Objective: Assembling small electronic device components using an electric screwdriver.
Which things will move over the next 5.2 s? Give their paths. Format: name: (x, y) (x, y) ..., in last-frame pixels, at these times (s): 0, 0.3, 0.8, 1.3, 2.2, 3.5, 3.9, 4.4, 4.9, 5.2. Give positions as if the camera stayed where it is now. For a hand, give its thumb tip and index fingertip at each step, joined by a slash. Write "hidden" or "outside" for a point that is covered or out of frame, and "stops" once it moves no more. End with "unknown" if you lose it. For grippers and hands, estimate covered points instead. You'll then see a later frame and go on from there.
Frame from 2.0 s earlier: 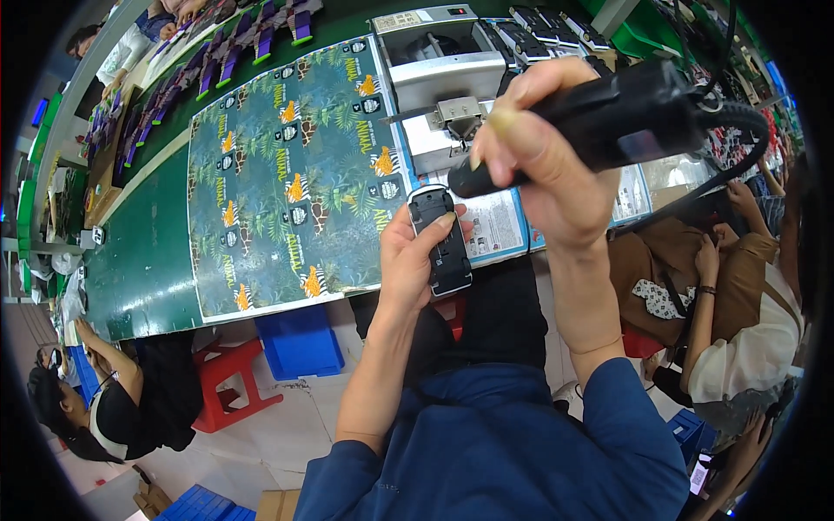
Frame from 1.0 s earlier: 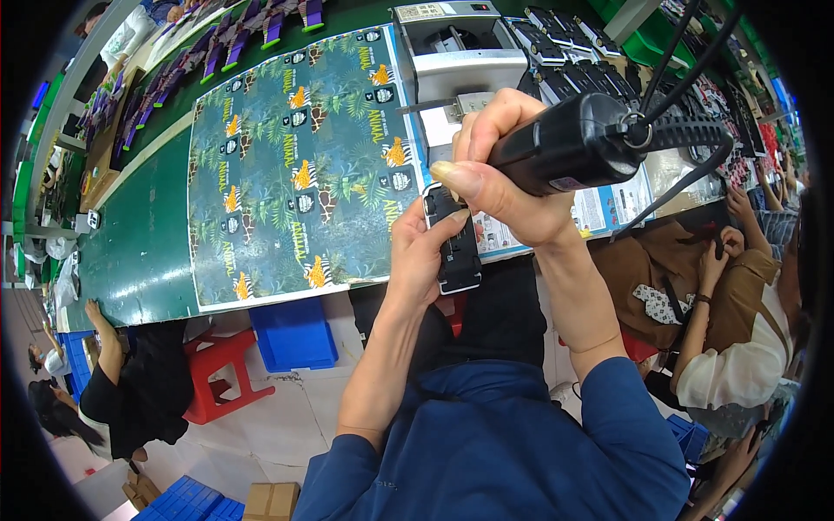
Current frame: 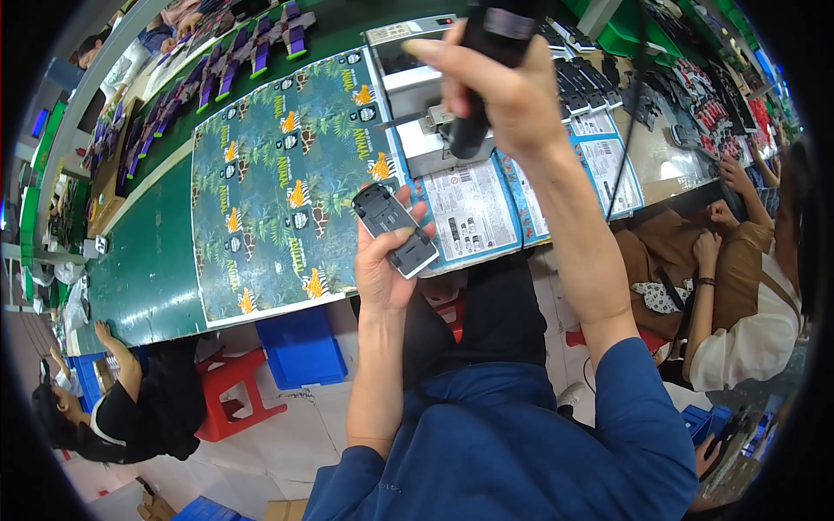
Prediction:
black electric screwdriver: (490, 59) (542, 172) (513, 181) (407, 181) (607, 215) (712, 252) (713, 259) (718, 246) (598, 168) (593, 177)
white toy car with black underside: (395, 231) (401, 224) (401, 226) (344, 221) (261, 216) hidden hidden hidden hidden hidden
white toy car with red interior: hidden hidden hidden hidden hidden (533, 87) (544, 90) (518, 200) (434, 272) (439, 259)
black toy car base plate: hidden hidden hidden hidden hidden (534, 86) (544, 88) (518, 203) (434, 274) (442, 269)
left hand: (404, 236)/(373, 187) (416, 233)/(383, 179) (414, 232)/(389, 185) (343, 213)/(364, 194) (254, 237)/(259, 199) (549, 105)/(512, 68) (558, 111)/(525, 70) (517, 177)/(504, 150) (440, 252)/(434, 221) (456, 271)/(447, 229)
right hand: (423, 55)/(441, 70) (477, 194)/(488, 174) (428, 222)/(448, 201) (378, 276)/(402, 236) (609, 245)/(607, 205) (692, 313)/(688, 264) (687, 311)/(688, 262) (708, 282)/(713, 241) (576, 159)/(577, 145) (583, 176)/(579, 156)

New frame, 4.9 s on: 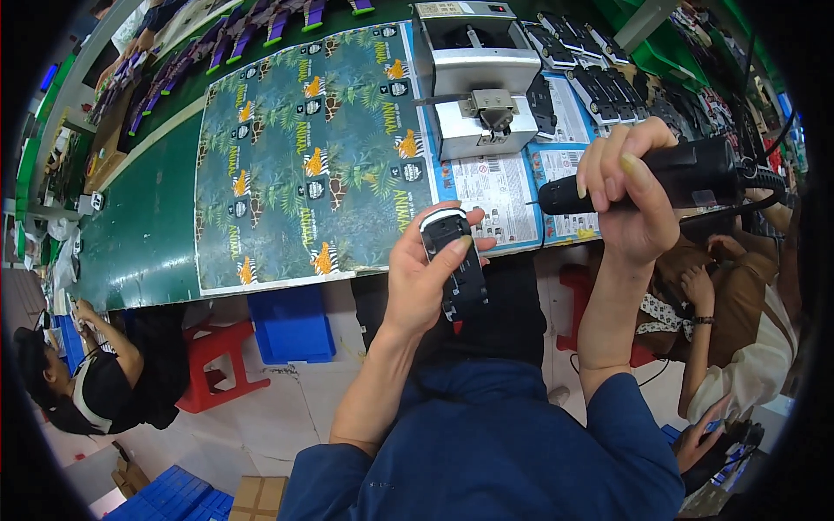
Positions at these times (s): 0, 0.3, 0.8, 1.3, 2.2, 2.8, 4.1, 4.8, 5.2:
black electric screwdriver: (648, 180) (645, 188) (589, 115) (571, 114) stops
white toy car with red interior: (455, 262) (462, 249) (466, 266) (473, 267) (483, 285) (478, 281) (459, 257) (467, 268) (460, 268)
black toy car base plate: (455, 264) (465, 260) (466, 267) (474, 268) (483, 286) (478, 283) (459, 258) (466, 270) (460, 269)
left hand: (465, 242)/(459, 209) (479, 263)/(474, 219) (476, 259)/(464, 200) (491, 270)/(474, 214) (496, 273)/(491, 233) (487, 269)/(487, 231) (465, 238)/(460, 208) (463, 249)/(468, 228) (452, 251)/(451, 225)
right hand: (626, 167)/(626, 153) (633, 184)/(629, 165) (564, 119)/(576, 83) (495, 255)/(502, 245) (489, 230)/(495, 231) (482, 226)/(486, 230) (478, 286)/(484, 254) (483, 300)/(498, 266) (480, 296)/(491, 265)

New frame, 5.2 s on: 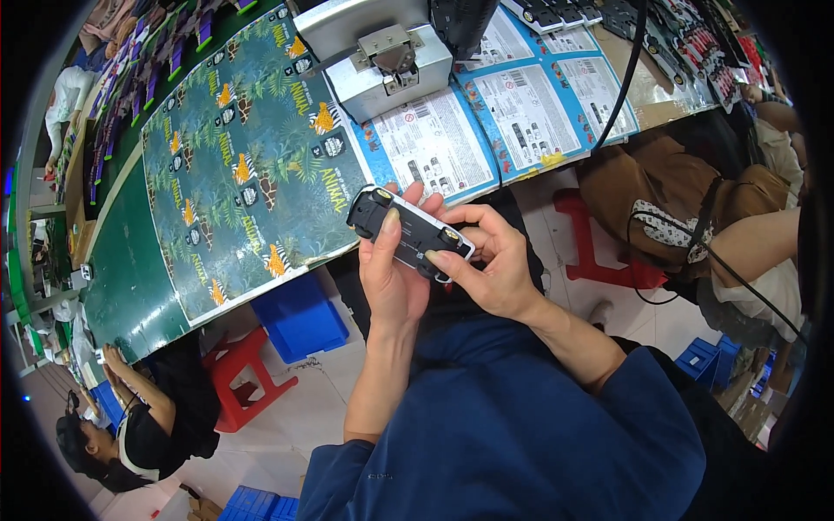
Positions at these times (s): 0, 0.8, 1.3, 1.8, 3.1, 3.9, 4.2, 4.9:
white toy car with red interior: (409, 233) (400, 233) (409, 235) (444, 275) (437, 279) (453, 289) stops
black toy car base plate: (409, 234) (400, 234) (409, 236) (447, 278) (529, 287) (527, 283) (487, 288) (455, 293)
left hand: (392, 218)/(392, 187) (389, 215)/(378, 188) (396, 221)/(386, 188) (459, 270)/(453, 243) (440, 266)/(441, 236) (473, 298)/(468, 257) (432, 270)/(458, 248) (473, 296)/(463, 257)
right hand: (437, 258)/(443, 220) (437, 269)/(453, 212) (437, 260)/(439, 237) (439, 254)/(433, 228) (516, 243)/(515, 241) (526, 247)/(528, 242) (476, 263)/(476, 253) (458, 253)/(452, 233)

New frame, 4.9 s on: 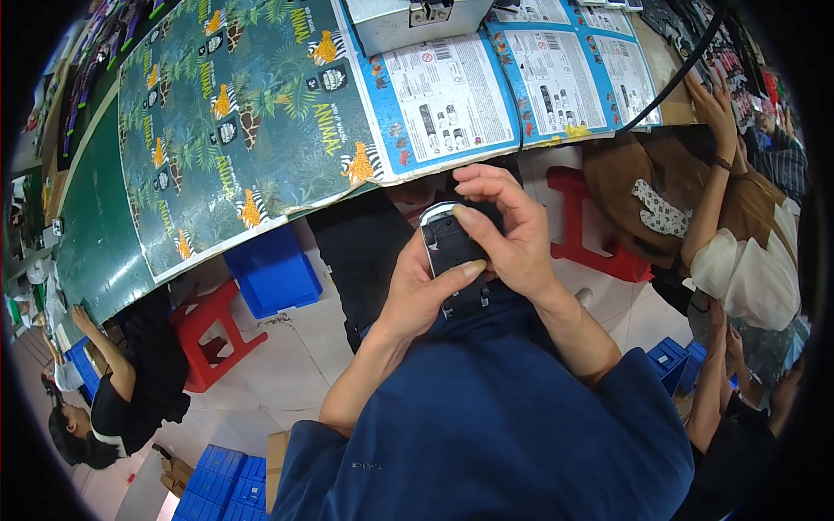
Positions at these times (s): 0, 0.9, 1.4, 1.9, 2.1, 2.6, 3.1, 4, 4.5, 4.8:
white toy car with red interior: (453, 258) (428, 234) (434, 209) (433, 201) (425, 195) (421, 180) (405, 175) (395, 148) (410, 142) (410, 137)
black toy car base plate: (456, 260) (428, 236) (434, 212) (434, 204) (425, 196) (421, 182) (405, 177) (395, 150) (410, 144) (411, 139)
left hand: (475, 266)/(467, 222) (440, 222)/(433, 188) (434, 186)/(448, 163) (440, 183)/(448, 164) (433, 175)/(444, 158) (419, 159)/(416, 137) (397, 154)/(388, 134) (392, 121)/(395, 105) (407, 107)/(412, 99) (408, 107)/(413, 94)
right hand: (464, 216)/(460, 193) (452, 277)/(455, 285) (453, 263)/(446, 264) (450, 254)/(446, 255) (442, 248)/(440, 247) (440, 220)/(438, 225) (427, 222)/(456, 158) outside unknown

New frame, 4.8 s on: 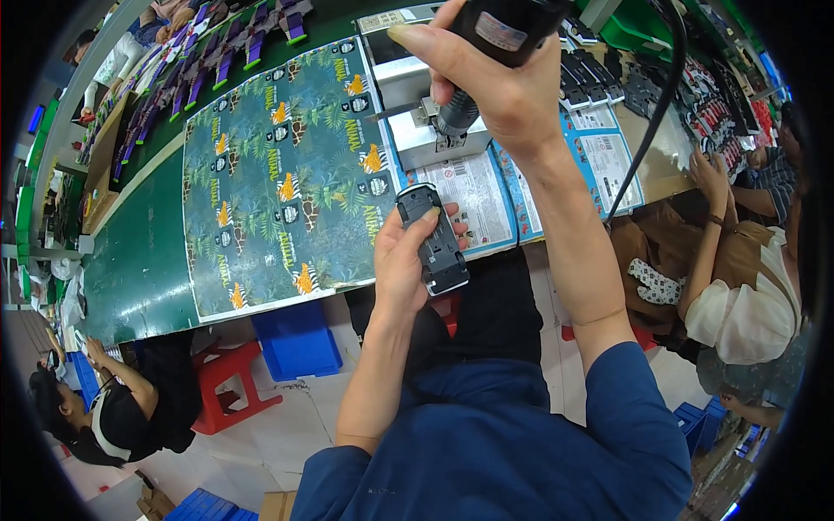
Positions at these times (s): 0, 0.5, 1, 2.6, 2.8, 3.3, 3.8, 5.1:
black electric screwdriver: (489, 52) (546, 127) (527, 134) (556, 21) (558, 28) hidden hidden hidden
white toy car with red interior: (433, 238) (439, 245) (442, 247) (437, 247) (438, 249) (452, 312) (457, 320) (461, 328)
black toy car base plate: (433, 240) (439, 246) (442, 249) (437, 248) (438, 251) (453, 314) (475, 326) (481, 330)
left hand: (432, 215)/(435, 204) (445, 220)/(445, 209) (440, 218)/(448, 204) (436, 227)/(440, 210) (439, 230)/(442, 210) (462, 300)/(463, 270) (466, 318)/(467, 286) (446, 304)/(472, 292)
right hand: (404, 37)/(424, 54) (541, 89)/(503, 84) (460, 134)/(458, 124) outside outside (462, 275)/(460, 263) (486, 291)/(487, 288) (485, 295)/(488, 292)

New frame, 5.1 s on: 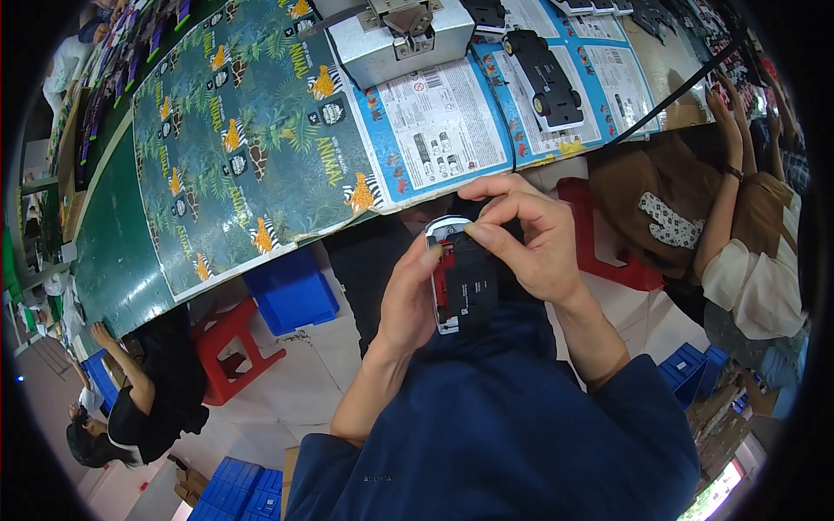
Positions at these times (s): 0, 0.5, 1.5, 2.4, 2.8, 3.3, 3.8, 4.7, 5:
white toy car with red interior: (450, 274) (453, 274) (457, 278) (425, 250) (427, 245) (424, 250) (432, 241) (397, 191) (407, 172)
black toy car base plate: (473, 279) (457, 278) (458, 280) (425, 251) (427, 246) (424, 251) (432, 242) (397, 193) (407, 173)
left hand: (429, 247)/(460, 228) (470, 270)/(470, 232) (467, 267)/(469, 234) (427, 233)/(434, 211) (426, 223)/(427, 201) (414, 227)/(407, 200) (423, 217)/(424, 189) (394, 161)/(394, 139) (409, 142)/(407, 123)
right hand: (476, 235)/(480, 230) (467, 229)/(469, 217) (459, 230)/(460, 226) (468, 248)/(458, 249) (441, 287)/(439, 291) (445, 281)/(442, 284) (450, 278)/(446, 282) unknown

